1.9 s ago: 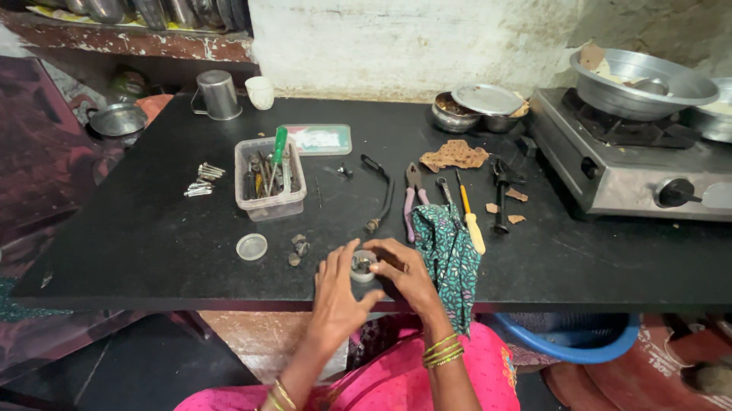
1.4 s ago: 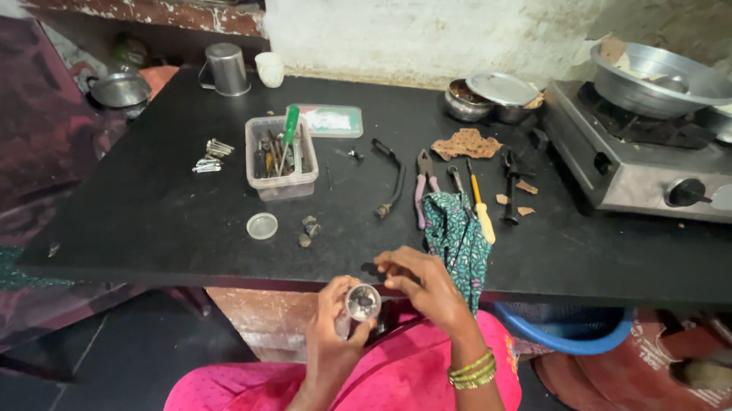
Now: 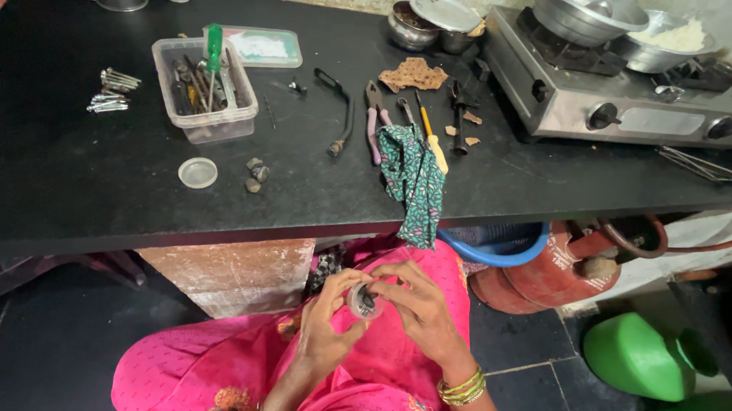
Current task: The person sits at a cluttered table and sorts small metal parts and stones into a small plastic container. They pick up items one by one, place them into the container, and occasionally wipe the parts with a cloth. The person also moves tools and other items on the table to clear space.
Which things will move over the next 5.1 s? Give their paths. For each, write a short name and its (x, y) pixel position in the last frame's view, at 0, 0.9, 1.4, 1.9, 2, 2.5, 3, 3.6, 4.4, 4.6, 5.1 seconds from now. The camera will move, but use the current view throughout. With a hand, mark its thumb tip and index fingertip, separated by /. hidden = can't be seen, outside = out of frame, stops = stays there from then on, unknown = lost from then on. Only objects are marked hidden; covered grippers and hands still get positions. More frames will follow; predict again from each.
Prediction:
small round plastic container: (364, 301) (361, 299) (362, 298) (359, 302) (359, 301) (357, 299) (343, 289) (334, 281) (347, 300) (347, 303) (342, 296)
left hand: (367, 321)/(362, 274) (368, 320)/(357, 274) (369, 318)/(357, 274) (367, 320)/(358, 276) (368, 321)/(359, 277) (370, 315)/(355, 275) (356, 308)/(338, 267) (342, 302)/(327, 261) (352, 323)/(349, 275) (354, 328)/(350, 277) (343, 318)/(336, 271)
right hand: (384, 297)/(373, 285) (390, 302)/(377, 289) (382, 303)/(378, 291) (383, 309)/(373, 293) (379, 308)/(374, 295) (373, 310)/(368, 294) (359, 287)/(358, 274) (360, 239)/(354, 229) (380, 312)/(357, 306) (381, 317)/(363, 311) (375, 227)/(379, 218)

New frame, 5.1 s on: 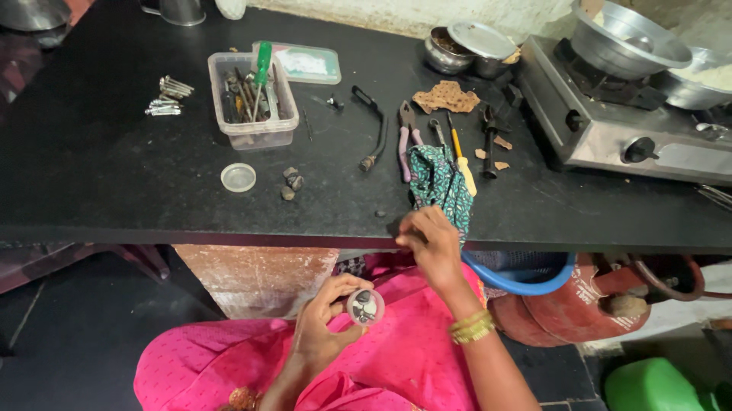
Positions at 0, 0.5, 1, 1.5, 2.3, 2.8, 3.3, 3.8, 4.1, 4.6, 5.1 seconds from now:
left hand: (364, 329)/(361, 283) (365, 332)/(362, 286) (376, 328)/(367, 283) (380, 326)/(366, 288) (373, 317)/(362, 286) (380, 324)/(361, 283) (385, 329)/(366, 284) stops
right hand: (402, 243)/(406, 234) (402, 236)/(405, 223) (387, 321)/(384, 316) (380, 319)/(382, 306) (374, 312)/(379, 309) (383, 305)/(380, 296) (397, 327)/(378, 307) (403, 333)/(388, 313) (407, 331)/(387, 304) (397, 328)/(383, 315) (395, 325)/(383, 309)

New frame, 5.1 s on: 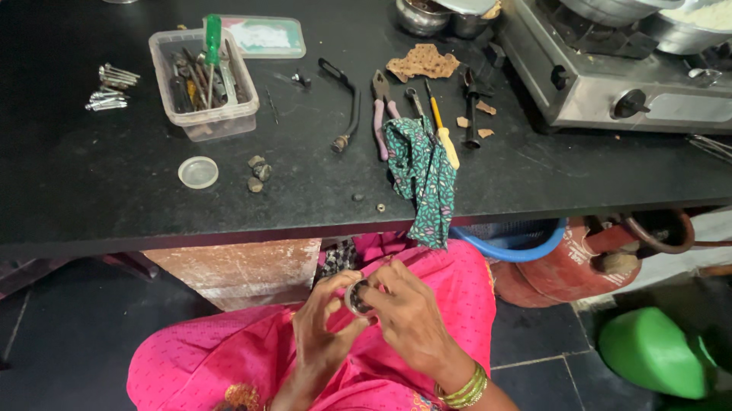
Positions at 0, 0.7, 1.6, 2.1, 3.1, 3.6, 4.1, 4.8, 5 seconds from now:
small round plastic container: (358, 298) (353, 288) (347, 286) (346, 288) (345, 291) (342, 294) (340, 287) (331, 283) (322, 254)
left hand: (375, 317)/(353, 278) (366, 310)/(340, 269) (362, 303)/(333, 265) (361, 306)/(331, 268) (357, 304)/(336, 267) (355, 303)/(334, 266) (356, 305)/(326, 267) (349, 300)/(318, 262) (337, 270)/(309, 234)
right hand: (378, 313)/(363, 299) (398, 211)/(395, 201) (384, 202)/(377, 192) (397, 226)/(380, 207) (357, 294)/(339, 279) (342, 295)/(332, 282) (368, 208)/(346, 191) (351, 284)/(344, 274) (370, 227)/(363, 218)

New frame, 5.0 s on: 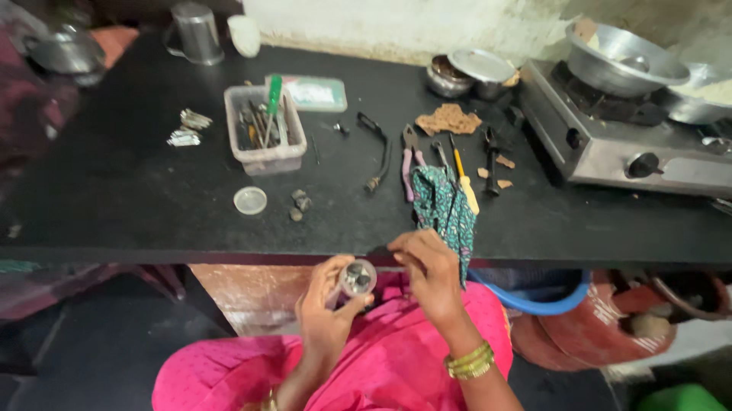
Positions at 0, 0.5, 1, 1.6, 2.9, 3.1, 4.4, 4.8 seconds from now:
small round plastic container: (357, 280) (362, 237) (368, 232) stops
left hand: (369, 297)/(347, 261) (364, 247)/(355, 222) (371, 252)/(360, 237) (302, 225)/(294, 209) (313, 209)/(309, 203) (292, 205)/(290, 196) (360, 228)/(360, 228) (345, 226)/(358, 215)
right hand: (401, 259)/(396, 250) (372, 246)/(370, 222) (375, 244)/(375, 220) (373, 246)/(374, 221) (373, 245)/(375, 219) (372, 244)/(374, 219) (375, 245)/(377, 218) (377, 244)/(372, 225)

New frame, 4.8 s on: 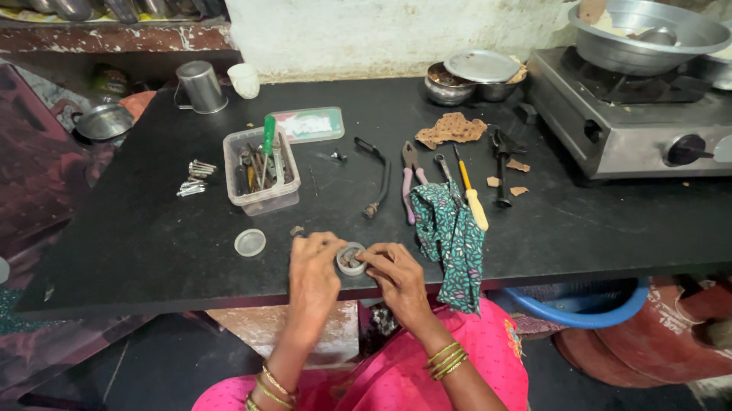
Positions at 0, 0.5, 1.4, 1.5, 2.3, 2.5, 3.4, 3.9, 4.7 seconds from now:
round dark grey stone: (298, 239) (298, 239) (298, 239) (298, 239) (299, 244) (304, 241) (338, 255) hidden hidden
left hand: (332, 258)/(344, 245) (335, 269)/(339, 255) (297, 245)/(285, 227) (294, 245)/(286, 227) (302, 248)/(298, 237) (311, 246)/(306, 236) (345, 260)/(339, 243) (323, 271)/(341, 252) (312, 277)/(336, 249)
right hand: (370, 272)/(360, 254) (370, 274)/(358, 256) (374, 271)/(370, 252) (374, 271)/(370, 254) (373, 272)/(370, 257) (373, 273)/(371, 258) (372, 273)/(370, 260) (371, 274)/(362, 254) (380, 283)/(349, 261)

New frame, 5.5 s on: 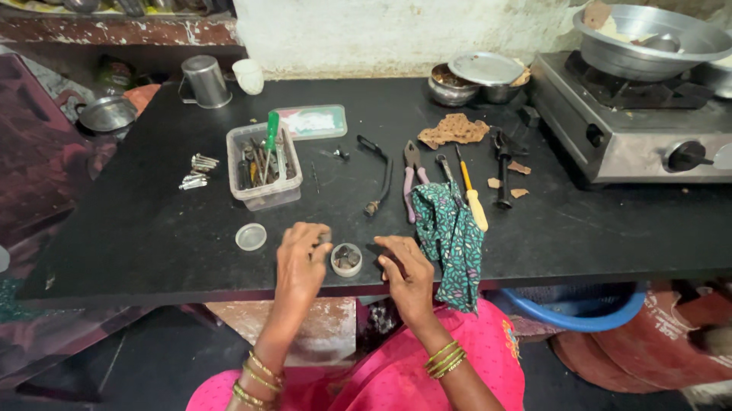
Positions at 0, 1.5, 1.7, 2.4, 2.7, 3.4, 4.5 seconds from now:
small round translucent lid: (250, 236) (250, 236) (250, 236) (250, 236) (250, 236) (250, 236) (306, 250)
flat grey stone: (324, 237) (354, 251) (353, 250) (351, 254) (351, 253) hidden hidden
left hand: (322, 247)/(327, 232) (334, 261)/(348, 237) (335, 262)/(348, 242) (335, 265)/(345, 242) (337, 264)/(343, 243) (343, 254)/(345, 251) (308, 262)/(304, 229)
right hand: (383, 260)/(377, 240) (383, 274)/(363, 256) (376, 270)/(357, 252) (382, 275)/(361, 257) (383, 271)/(368, 254) (382, 269)/(367, 252) (379, 270)/(358, 250)

